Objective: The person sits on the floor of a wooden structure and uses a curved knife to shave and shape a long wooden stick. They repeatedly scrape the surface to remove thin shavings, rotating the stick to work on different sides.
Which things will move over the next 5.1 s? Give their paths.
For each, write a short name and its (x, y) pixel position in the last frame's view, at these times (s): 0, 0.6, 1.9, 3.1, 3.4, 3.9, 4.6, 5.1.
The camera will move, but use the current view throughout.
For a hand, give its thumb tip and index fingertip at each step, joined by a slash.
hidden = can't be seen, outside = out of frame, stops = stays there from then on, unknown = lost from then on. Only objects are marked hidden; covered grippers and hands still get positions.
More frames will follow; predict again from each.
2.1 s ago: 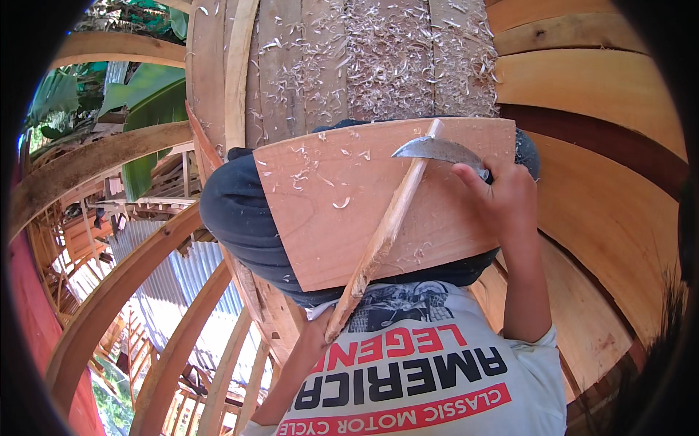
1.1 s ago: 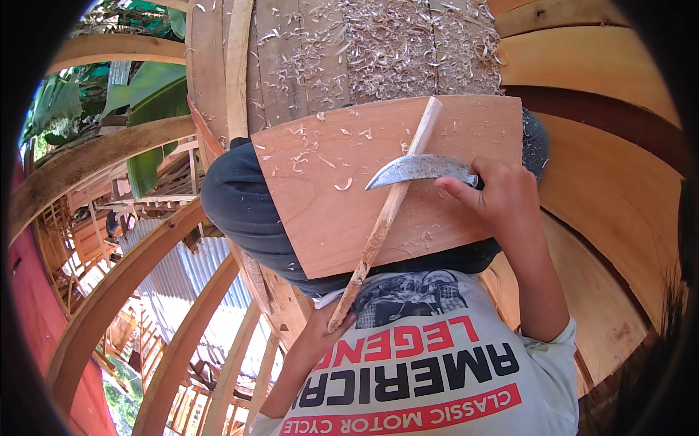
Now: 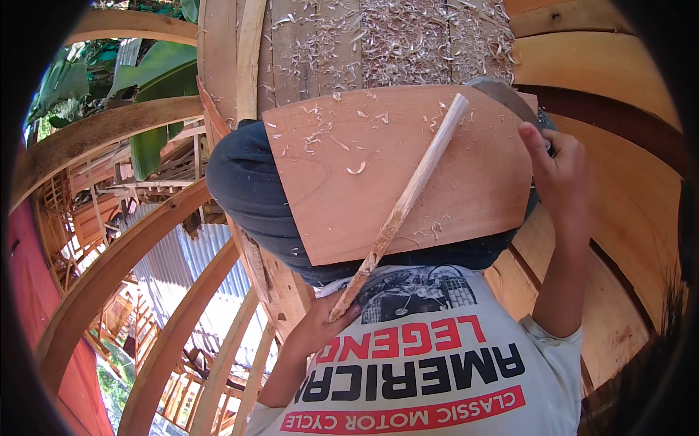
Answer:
long wooden stick: (401, 213) (395, 213) (407, 236) (364, 211) (371, 209) (382, 221) stops
curved knife: (518, 107) (445, 178) (501, 131) (444, 166) (457, 122) (459, 169) (503, 110) (475, 136)
left hand: (360, 308)/(359, 297) (360, 305)/(356, 298) (347, 318)/(342, 306) (336, 314)/(320, 290) (341, 315)/(322, 295) stops
right hand: (517, 126)/(538, 158) (440, 194)/(481, 190) (497, 147)/(510, 165) (446, 182)/(477, 180) (468, 126)/(501, 138) (460, 181)/(496, 179) (504, 126)/(532, 151) (474, 153)/(509, 157)

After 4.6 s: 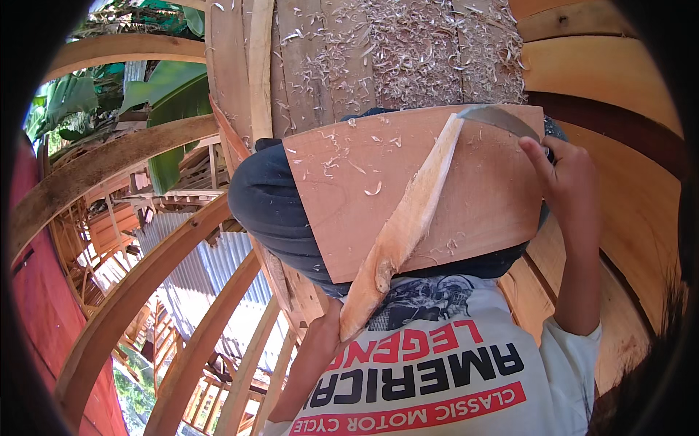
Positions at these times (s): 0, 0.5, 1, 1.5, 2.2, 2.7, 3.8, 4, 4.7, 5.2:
long wooden stick: (401, 234) (401, 232) (405, 238) (403, 236) (410, 236) (415, 208) (518, 166) (522, 165) (504, 119) (520, 127)
curved knife: (513, 125) (488, 152) (552, 84) (472, 212) (497, 176) (503, 149) (610, 150) (605, 145) (577, 143) (572, 148)
left hand: (361, 327)/(339, 306) (362, 327)/(342, 305) (357, 330)/(342, 309) (363, 330)/(346, 304) (367, 331)/(352, 307) (374, 326)/(350, 298) (470, 249)/(437, 215) (476, 245)/(445, 218) (507, 234)/(480, 174) (518, 236)/(493, 177)
right hand: (515, 144)/(543, 164) (486, 171)/(521, 171) (548, 107)/(565, 140) (467, 229)/(507, 223) (495, 182)/(521, 200) (489, 175)/(488, 184) (574, 161)/(568, 167) (575, 151)/(563, 160) (541, 165)/(524, 165) (533, 184)/(519, 169)

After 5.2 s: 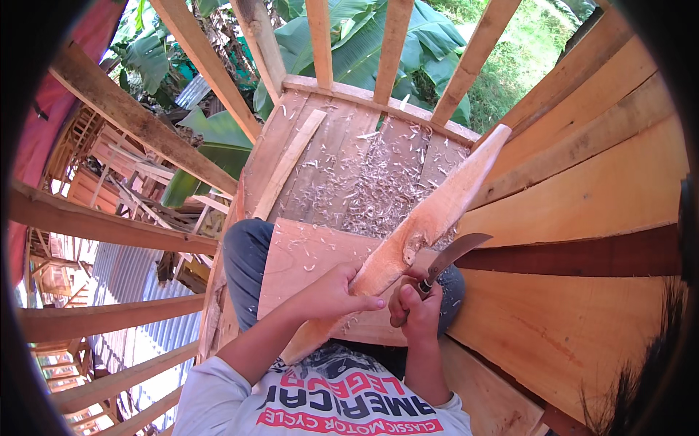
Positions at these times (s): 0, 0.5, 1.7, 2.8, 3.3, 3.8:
long wooden stick: (402, 246) (418, 271) (407, 250) (415, 267) (395, 266) (405, 273)
curved knife: (440, 264) (462, 269) (443, 267) (421, 292) (408, 286) (428, 278)
left hand: (386, 306)/(383, 278) (357, 334)/(349, 292) (349, 327)/(342, 298) (360, 347)/(368, 310) (347, 326)/(343, 330) (348, 338)/(345, 341)
right hand: (405, 281)/(401, 276) (425, 278)/(424, 276) (439, 270)/(443, 281) (419, 291)/(440, 295) (407, 286)/(411, 301) (420, 280)/(438, 290)

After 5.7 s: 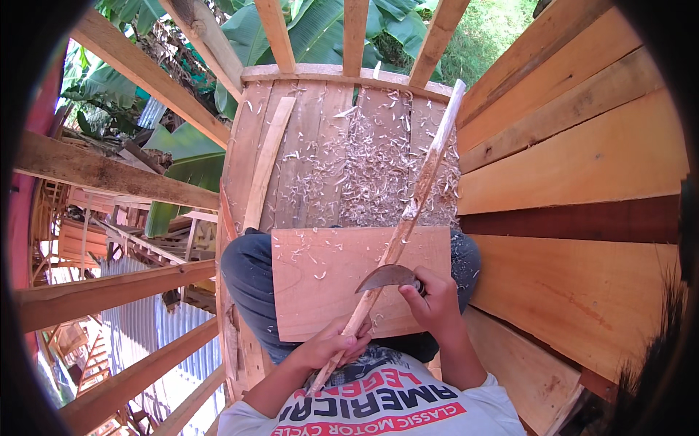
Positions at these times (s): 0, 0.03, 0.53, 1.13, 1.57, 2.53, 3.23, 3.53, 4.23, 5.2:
long wooden stick: (398, 240) (398, 240) (415, 244) (419, 248) (413, 244) (405, 247) (402, 244) (404, 241) (404, 251) (401, 247)
curved knife: (401, 276) (401, 274) (413, 272) (429, 265) (420, 268) (427, 253) (425, 249) (401, 271) (426, 254) (420, 258)
left hand: (357, 339)/(361, 336) (354, 337)/(360, 336) (351, 336)/(361, 342) (345, 335)/(356, 342) (339, 334)/(353, 341) (341, 329)/(355, 336) (345, 326)/(356, 332) (346, 327)/(356, 333) (345, 332)/(357, 338) (343, 320)/(357, 335)
right hand: (401, 281)/(419, 284) (400, 284)/(415, 288) (416, 303)/(417, 303) (428, 297)/(426, 290) (423, 295)/(418, 291) (426, 281)/(422, 276) (423, 283)/(419, 280) (422, 285)/(418, 284) (428, 277)/(426, 282) (440, 272)/(436, 278)

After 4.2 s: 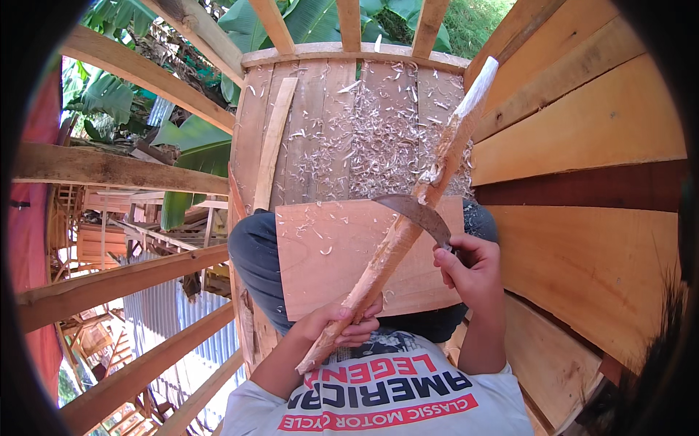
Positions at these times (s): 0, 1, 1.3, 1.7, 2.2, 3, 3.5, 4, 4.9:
long wooden stick: (410, 222) (410, 220) (411, 223) (407, 224) (415, 234) (407, 225) (421, 221) (336, 222) (376, 276)
curved knife: (434, 225) (428, 230) (431, 228) (495, 203) (493, 209) (426, 229) (437, 234) (389, 248) (361, 296)
left hand: (348, 309)/(363, 316) (345, 295)/(364, 312) (347, 297)/(363, 315) (341, 299)/(357, 314) (343, 308)/(359, 319) (364, 331)/(377, 313) (380, 314)/(395, 304) (307, 299)/(312, 291) (333, 346)/(339, 351)
right hand: (436, 250)/(435, 255) (449, 244)/(446, 251) (430, 255)/(429, 260) (476, 226)/(469, 236) (483, 231)/(476, 235) (399, 264)/(409, 256) (401, 264)/(415, 263) (397, 269)/(406, 273) (361, 304)/(392, 311)

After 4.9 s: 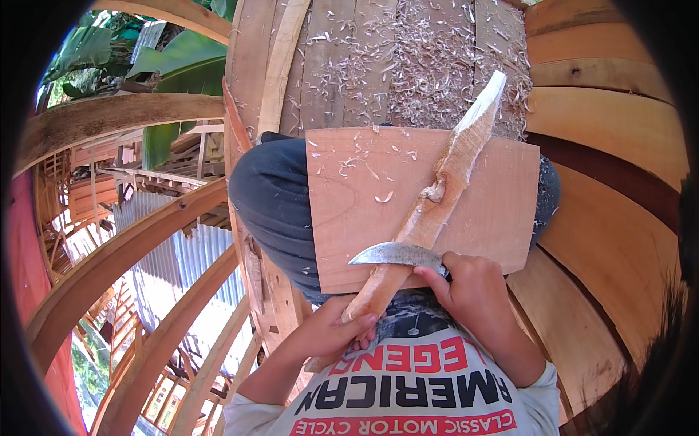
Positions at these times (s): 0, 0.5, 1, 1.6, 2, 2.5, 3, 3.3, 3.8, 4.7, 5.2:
long wooden stick: (424, 223) (425, 224) (424, 225) (413, 226) (409, 203) (409, 195) stops
curved knife: (415, 256) (420, 253) (428, 244) (430, 231) (415, 225) (411, 219) (412, 218) stops
left hand: (376, 317)/(379, 318) (377, 314)/(379, 318) (378, 312)/(378, 316) (375, 305)/(380, 305) (364, 290)/(369, 287) (345, 304)/(339, 284) unknown
right hand: (419, 270)/(450, 275) (422, 267)/(455, 269) (427, 258)/(463, 257) (431, 247)/(464, 244) (419, 245)/(448, 241) (418, 241)/(436, 233) (423, 240)/(437, 230) (424, 241)/(436, 230) unknown

